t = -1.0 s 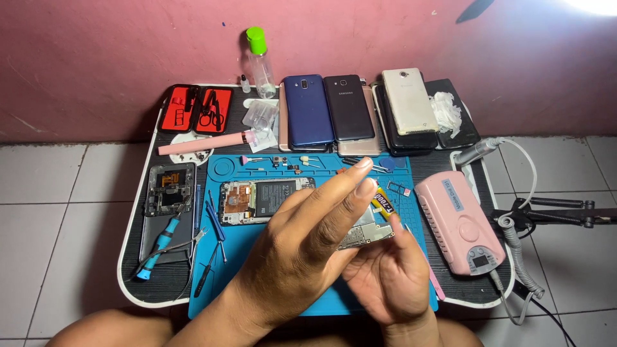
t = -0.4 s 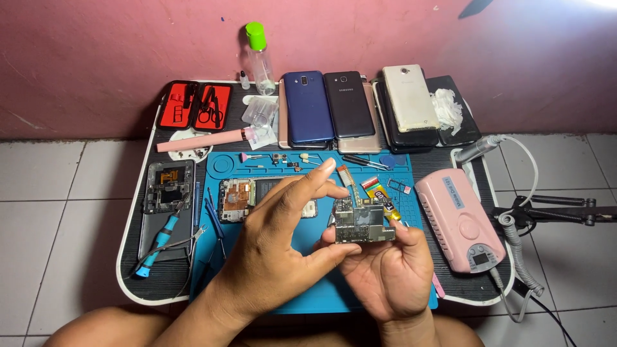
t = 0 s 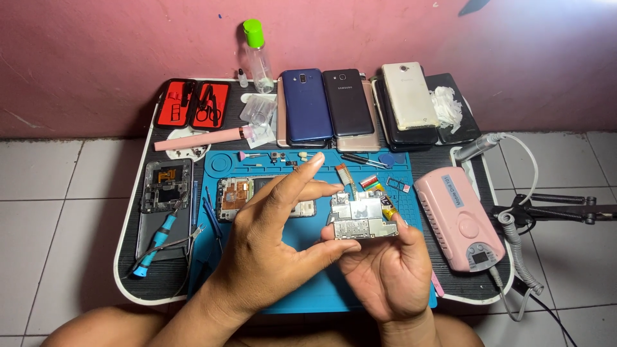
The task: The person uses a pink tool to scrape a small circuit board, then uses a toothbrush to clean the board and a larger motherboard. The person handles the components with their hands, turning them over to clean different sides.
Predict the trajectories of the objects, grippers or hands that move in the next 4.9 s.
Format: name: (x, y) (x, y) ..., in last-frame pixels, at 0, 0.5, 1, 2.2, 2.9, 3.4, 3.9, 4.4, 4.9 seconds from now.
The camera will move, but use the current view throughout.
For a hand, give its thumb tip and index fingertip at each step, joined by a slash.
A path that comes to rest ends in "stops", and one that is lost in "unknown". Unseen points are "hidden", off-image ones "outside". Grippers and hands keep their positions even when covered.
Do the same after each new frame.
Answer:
phone motherboard with metal shields: (362, 217) (361, 216) (361, 218) (327, 223) (317, 244) (309, 253) (312, 253) (305, 254) (305, 254)
translucent orange toothbrush: (350, 187) (350, 187) (350, 187) (350, 187) (350, 187) (350, 187) (349, 203) (352, 198) (354, 198)
clear bottle with green cap: (258, 58) (258, 58) (258, 58) (258, 58) (258, 58) (258, 58) (258, 58) (258, 58) (256, 46)
left hand: (357, 246)/(316, 160) (356, 240)/(323, 166) (356, 246)/(322, 168) (317, 246)/(317, 187) (282, 230)/(283, 172) (272, 224)/(271, 173) (336, 270)/(293, 241) (281, 141)/(250, 92) (252, 27)/outside
right hand: (399, 220)/(359, 197) (397, 222)/(355, 204) (397, 225)/(359, 201) (335, 248)/(346, 212) (304, 271)/(339, 243) (274, 282)/(340, 272) (360, 227)/(383, 226) (369, 226)/(374, 229) (359, 230)/(365, 227)

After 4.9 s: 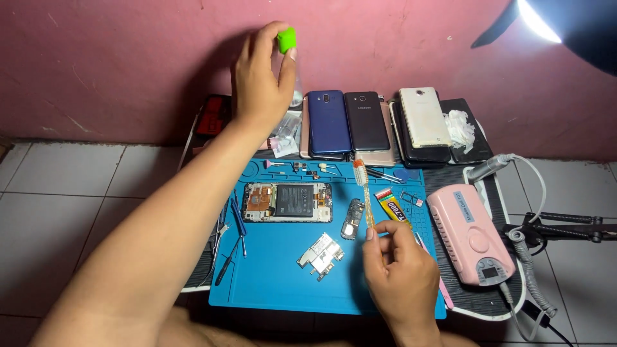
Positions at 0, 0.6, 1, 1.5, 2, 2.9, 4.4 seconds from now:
phone motherboard with metal shields: (321, 255) (321, 255) (321, 255) (321, 255) (321, 255) (322, 251) (324, 232)
translucent orange toothbrush: (367, 200) (327, 244) (317, 224) (347, 206) (351, 216) (345, 213) (336, 264)
clear bottle with green cap: (289, 68) (308, 230) (296, 204) (300, 165) (294, 75) (284, 78) (284, 78)
left hand: (287, 54)/(286, 29) (315, 235)/(316, 217) (299, 212)/(301, 190) (306, 162)/(313, 149) (299, 68)/(299, 36) (263, 146)/(262, 119) (297, 204)/(349, 198)
right hand: (371, 235)/(376, 234) (334, 257)/(323, 255) (337, 254)/(326, 249) (365, 239)/(359, 232) (336, 259)/(359, 258) (320, 276)/(343, 244) (381, 305)/(364, 279)

